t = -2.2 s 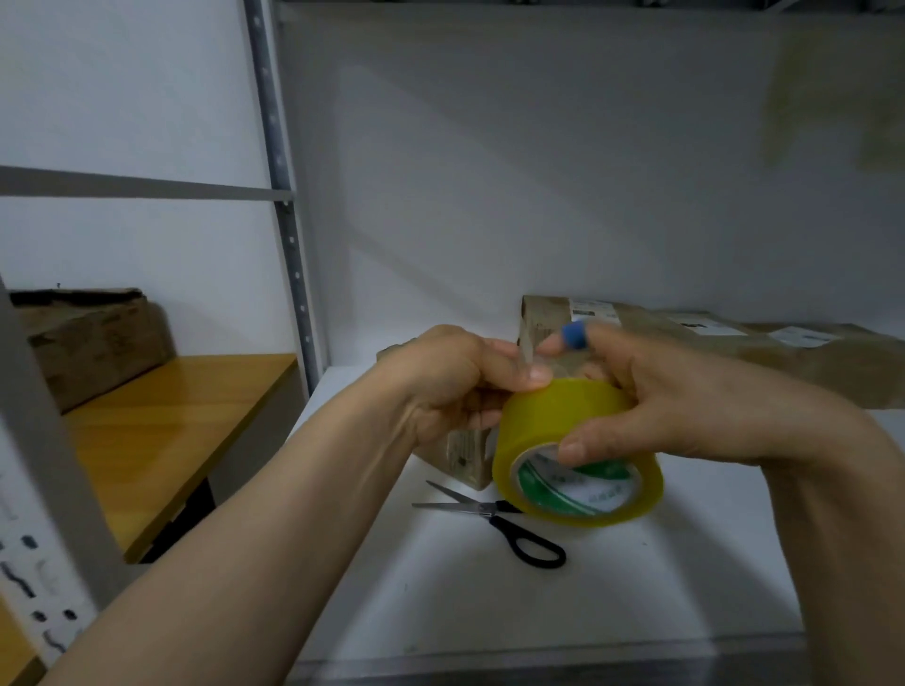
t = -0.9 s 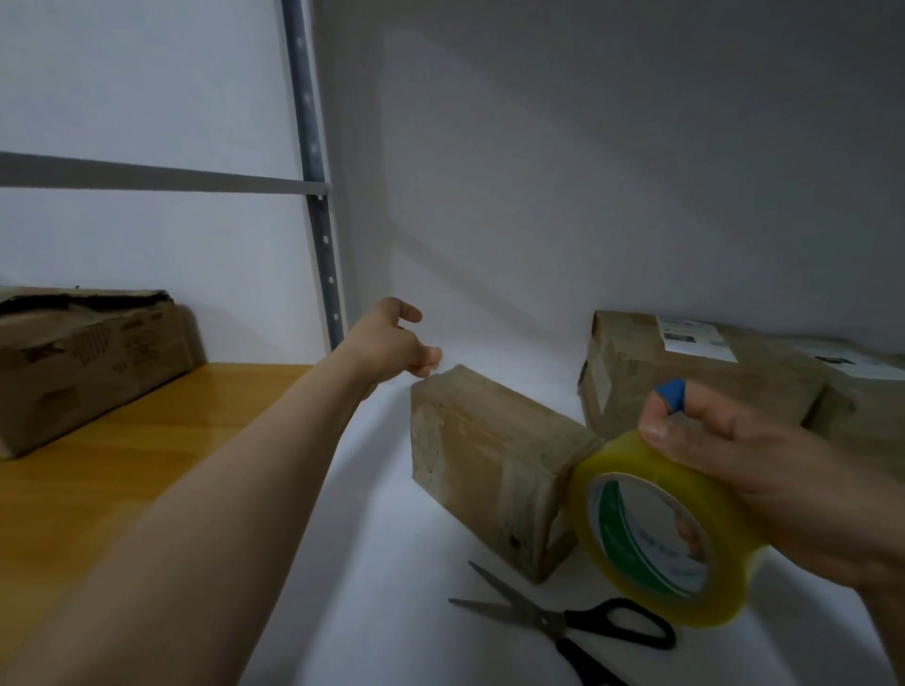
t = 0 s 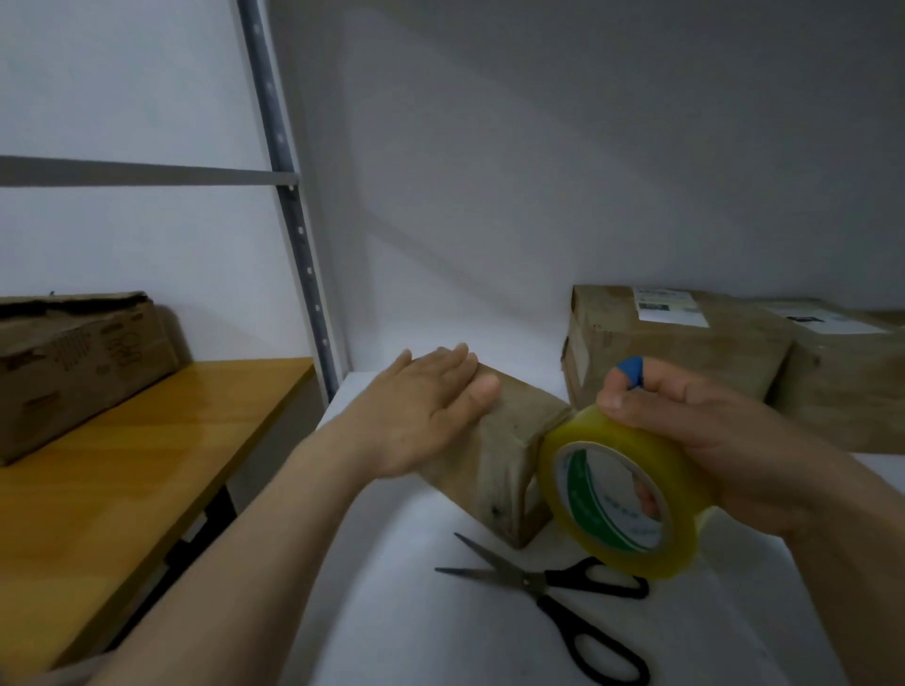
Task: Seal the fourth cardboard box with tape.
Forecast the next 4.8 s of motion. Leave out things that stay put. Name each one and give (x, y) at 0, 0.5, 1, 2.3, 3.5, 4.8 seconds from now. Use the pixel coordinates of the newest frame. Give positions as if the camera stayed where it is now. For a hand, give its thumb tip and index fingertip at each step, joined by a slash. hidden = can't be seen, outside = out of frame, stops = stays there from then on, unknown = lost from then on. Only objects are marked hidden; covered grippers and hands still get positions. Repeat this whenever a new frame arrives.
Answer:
yellow packing tape roll: (622, 494) (631, 497) (630, 489) (540, 306) (561, 342) (489, 363)
small cardboard box with white label: (492, 450) (480, 435) (492, 433) (504, 435) (512, 425) (487, 455)
left hand: (499, 379)/(485, 349) (563, 469)/(560, 383) (504, 467)/(559, 373) (540, 410)/(469, 291) (501, 339)/(494, 328) (464, 414)/(446, 352)
right hand: (604, 400)/(604, 409) (614, 407)/(604, 412) (593, 387)/(581, 377) (544, 197)/(539, 263) (603, 320)/(560, 306) (458, 274)/(467, 303)

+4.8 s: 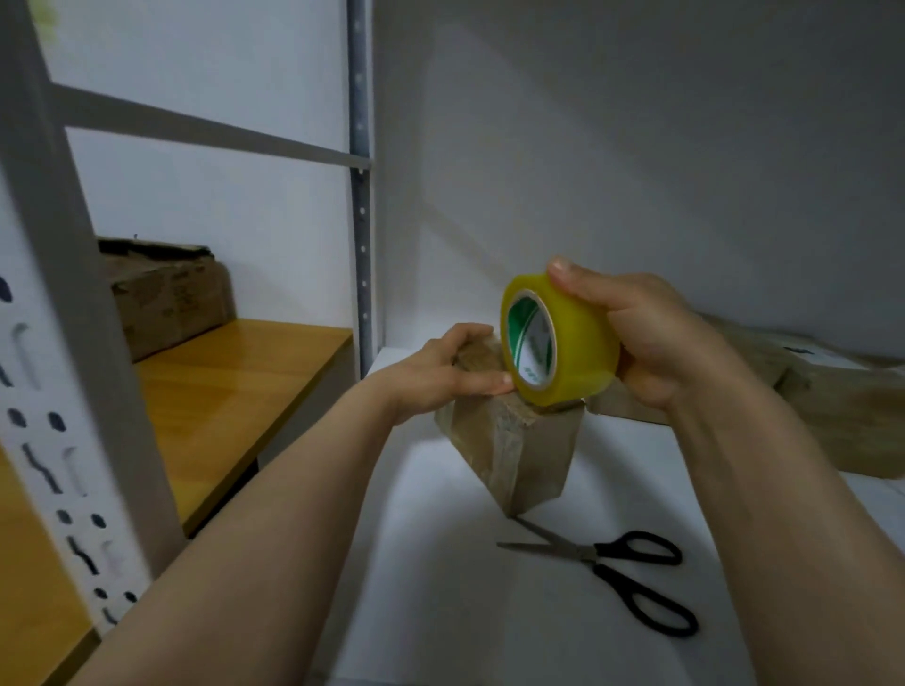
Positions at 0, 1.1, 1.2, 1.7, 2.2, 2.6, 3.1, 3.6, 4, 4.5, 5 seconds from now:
yellow packing tape roll: (557, 341) (557, 349) (580, 351) (637, 425) (638, 444) (626, 451) (628, 484) (563, 284) (598, 300) (639, 421) (589, 462)
small cardboard box with white label: (512, 431) (515, 442) (512, 440) (510, 437) (526, 433) (521, 426) (530, 421) (546, 423) (542, 422) (540, 421) (552, 410)
left hand: (515, 385)/(495, 335) (522, 416)/(530, 369) (526, 414)/(531, 364) (517, 396)/(520, 351) (552, 440)/(575, 396) (557, 440)/(552, 376) (554, 406)/(552, 355) (554, 340)/(529, 291) (564, 389)/(521, 273) (558, 384)/(567, 325) (558, 370)/(575, 330)
right hand: (551, 265)/(539, 291) (567, 285)/(545, 315) (587, 268)/(566, 308) (631, 332)/(612, 363) (645, 352)/(621, 387) (640, 367)/(612, 398) (643, 403)/(608, 431) (593, 240)/(560, 273) (622, 197)/(603, 246) (666, 333)/(624, 387) (607, 401)/(576, 441)

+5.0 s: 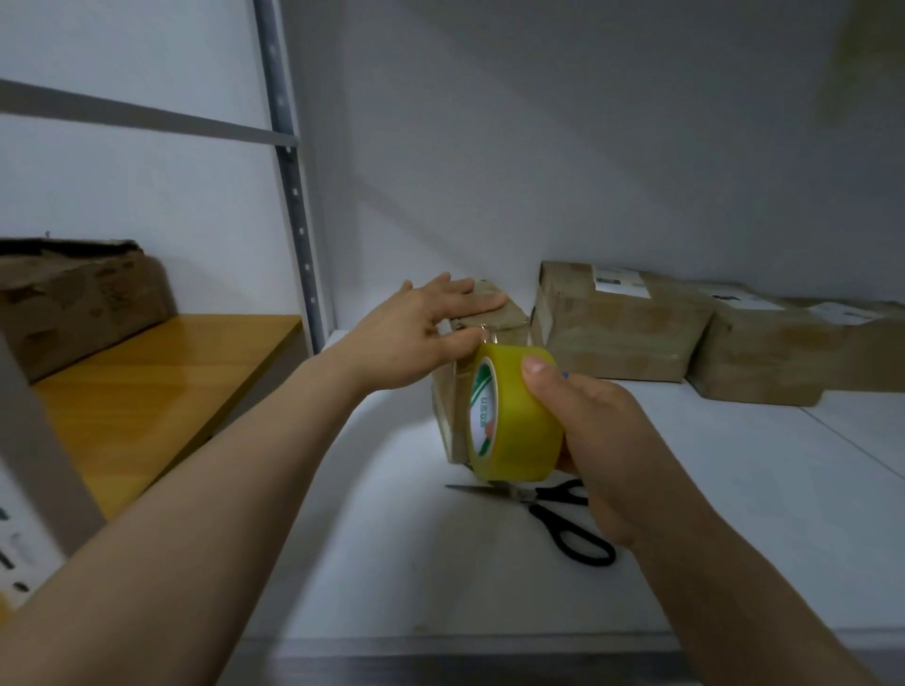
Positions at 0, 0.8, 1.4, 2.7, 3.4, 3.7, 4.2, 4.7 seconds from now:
yellow packing tape roll: (513, 413) (487, 432) (480, 472) (444, 447) (441, 442) (427, 441) (403, 453) (377, 456)
small cardboard box with white label: (474, 368) (481, 345) stops
black-handled scissors: (532, 499) (532, 499) (532, 499) (608, 413) (550, 372) (526, 372) (535, 390) (495, 463)
left hand: (483, 330)/(501, 291) (503, 331)/(484, 364) (493, 358)/(485, 373) (491, 356)/(477, 356) (487, 355)/(472, 362) (484, 354)/(469, 360) (492, 372)/(467, 367) (448, 369)/(450, 370)
right hand: (523, 353)/(504, 396) (489, 307)/(481, 297) (486, 306)/(477, 293) (641, 460)/(611, 421) (568, 387)/(560, 381) (535, 390)/(531, 375) (529, 419)/(530, 384) (527, 489)/(501, 447)

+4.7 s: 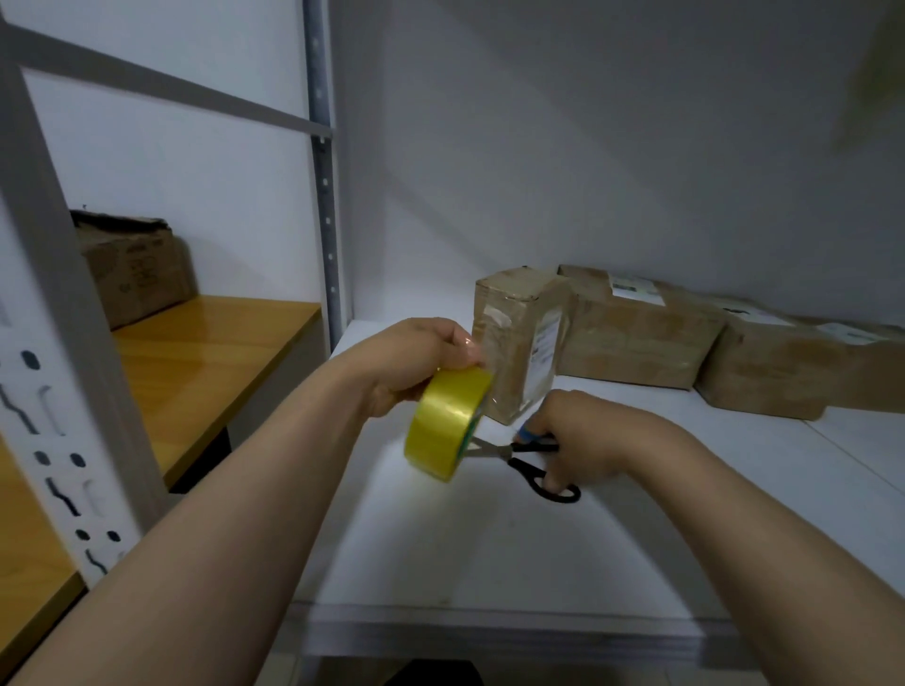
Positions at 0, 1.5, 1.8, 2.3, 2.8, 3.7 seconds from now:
yellow packing tape roll: (447, 421) (380, 418) (400, 367) stops
small cardboard box with white label: (520, 344) (508, 348) (507, 347) (515, 338) (465, 325) (486, 335)
left hand: (477, 360)/(477, 361) (450, 390)/(417, 344) (509, 297)/(519, 270) (460, 306)/(469, 276) (425, 296)/(422, 309) (456, 319)/(425, 340)
right hand: (544, 480)/(518, 439) (496, 285)/(516, 274) (502, 325)/(518, 292) (557, 310)/(565, 295) (556, 319)/(570, 308) (529, 346)/(551, 325)

